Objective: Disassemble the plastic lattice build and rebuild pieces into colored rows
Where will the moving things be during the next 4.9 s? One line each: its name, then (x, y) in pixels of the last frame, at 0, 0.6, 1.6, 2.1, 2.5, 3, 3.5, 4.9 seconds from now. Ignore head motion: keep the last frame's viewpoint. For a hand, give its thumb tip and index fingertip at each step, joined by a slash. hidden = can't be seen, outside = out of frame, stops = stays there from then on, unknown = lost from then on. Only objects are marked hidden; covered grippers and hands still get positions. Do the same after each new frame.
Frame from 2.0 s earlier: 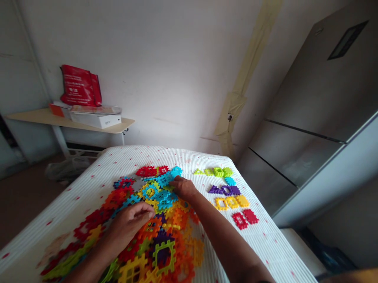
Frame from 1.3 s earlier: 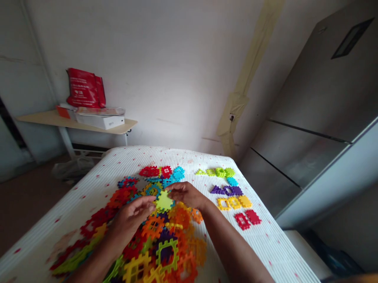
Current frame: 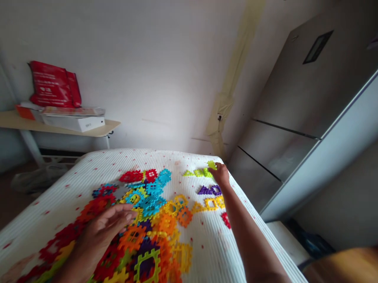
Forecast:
lime green solid square tile: hidden hidden hidden hidden hidden hidden (130, 214) (142, 205)
left hand: (134, 211)/(132, 209) (135, 212)/(133, 210) (134, 212)/(132, 210) (132, 210)/(131, 210) (113, 206)/(116, 203) (113, 206)/(115, 204) (125, 209)/(128, 207) (134, 212)/(130, 210)
right hand: (208, 169)/(213, 165) (216, 172)/(221, 169) (219, 176)/(222, 169) (213, 171)/(213, 164) (155, 217)/(147, 216) (150, 214)/(150, 212) (149, 203)/(147, 206) (136, 216)/(145, 191)

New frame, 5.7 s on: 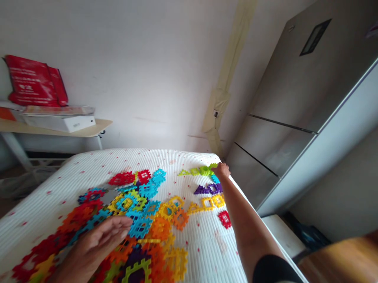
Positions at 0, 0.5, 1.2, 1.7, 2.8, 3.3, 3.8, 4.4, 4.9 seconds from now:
lime green window square tile: hidden hidden hidden (122, 207) (52, 261) (71, 239) (184, 174) (194, 170) (196, 169)
left hand: (131, 227)/(132, 222) (130, 227)/(132, 223) (104, 218)/(111, 214) (86, 217)/(97, 211) (108, 223)/(108, 223) (107, 220)/(102, 222) (116, 221)/(116, 214) stops
right hand: (213, 169)/(217, 166) (213, 170)/(216, 166) (166, 185)/(161, 185) (132, 214)/(141, 199) (124, 239)/(110, 218) (109, 239)/(120, 214) (185, 177)/(189, 175) (192, 174)/(195, 173) (194, 173)/(196, 173)

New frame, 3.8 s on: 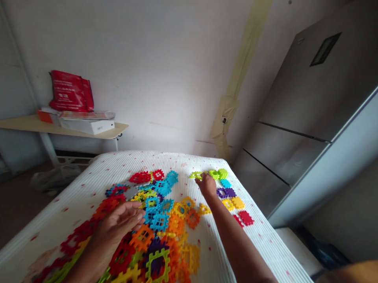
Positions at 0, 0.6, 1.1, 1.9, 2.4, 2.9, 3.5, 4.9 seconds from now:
lime green window square tile: (198, 175) (206, 173) (208, 172) (212, 173) (212, 173) (212, 173) (212, 173) hidden
lime green window square tile: (146, 195) (146, 195) (146, 195) (146, 195) (143, 194) (132, 204) (130, 201) (209, 172)
left hand: (143, 211)/(141, 206) (144, 211)/(142, 207) (144, 212)/(142, 208) (138, 208)/(138, 207) (139, 208)/(138, 206) (135, 208)/(131, 198) (130, 203)/(125, 203) (138, 208)/(137, 204)
right hand: (197, 180)/(200, 178) (202, 177)/(205, 176) (204, 177)/(205, 176) (171, 185)/(168, 185) (151, 197)/(149, 192) (144, 202)/(135, 202) (144, 210)/(145, 201) (205, 176)/(205, 175)

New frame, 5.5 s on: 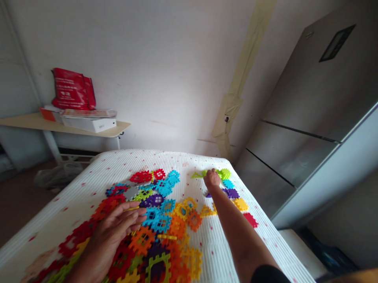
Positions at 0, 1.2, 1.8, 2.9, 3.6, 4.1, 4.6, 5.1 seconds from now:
lime green lattice square tile: (147, 187) (142, 187) (144, 190) (132, 215) (206, 172) (211, 172) (214, 172) (215, 173)
left hand: (138, 210)/(138, 206) (122, 204)/(119, 198) (125, 206)/(122, 199) (133, 208)/(130, 206) (136, 207)/(135, 204) (135, 206)/(134, 204) (135, 207)/(134, 203) (129, 205)/(129, 201)
right hand: (208, 176)/(208, 175) (147, 196)/(147, 195) (148, 197)/(148, 195) (138, 231)/(143, 211) (206, 174)/(207, 173) (208, 176)/(208, 175) (208, 175)/(208, 175) (167, 171)/(163, 165)

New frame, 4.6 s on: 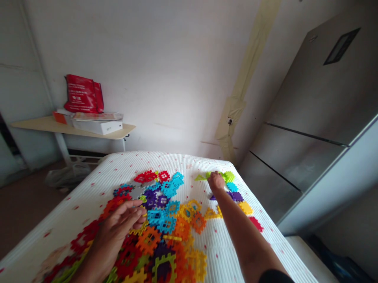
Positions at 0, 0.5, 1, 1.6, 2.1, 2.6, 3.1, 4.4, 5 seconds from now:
lime green triangle tile: (157, 175) (157, 175) (154, 173) (142, 184) (144, 199) (144, 208) (142, 212) (185, 167) (193, 172)
left hand: (143, 207)/(141, 204) (138, 205)/(137, 202) (96, 195)/(95, 189) (121, 200)/(120, 198) (142, 211)/(142, 206) (140, 210)/(138, 206) (140, 210)/(136, 203) (136, 206)/(133, 202) (131, 203)/(129, 199)
right hand: (212, 178)/(211, 178) (172, 173)/(168, 167) (157, 178)/(153, 175) (157, 180)/(154, 180) (153, 202)/(159, 200) (140, 222)/(149, 218) (144, 227)/(150, 199) (190, 170)/(184, 165) (192, 174)/(193, 169)

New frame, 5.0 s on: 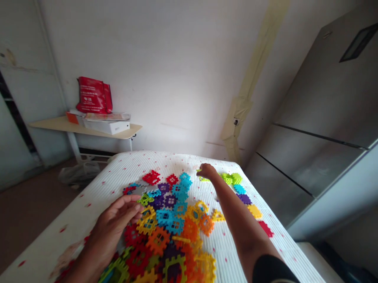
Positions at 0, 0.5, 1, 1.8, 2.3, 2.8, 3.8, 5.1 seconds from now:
lime green triangle tile: (200, 172) (205, 176) stops
small lime green lattice tile: (146, 200) (146, 200) (146, 200) (146, 200) (146, 200) (146, 200) (146, 200) (174, 194)
left hand: (142, 202)/(140, 199) (142, 202)/(139, 198) (142, 203)/(139, 200) (142, 203)/(140, 200) (141, 203)/(139, 200) (118, 197)/(116, 194) unknown
right hand: (199, 174)/(200, 170) (202, 178)/(207, 173) (203, 176)/(208, 172) (204, 180)/(205, 176) (202, 180)/(203, 176) (169, 192)/(161, 190) (152, 205)/(143, 194) (173, 198)/(175, 201)

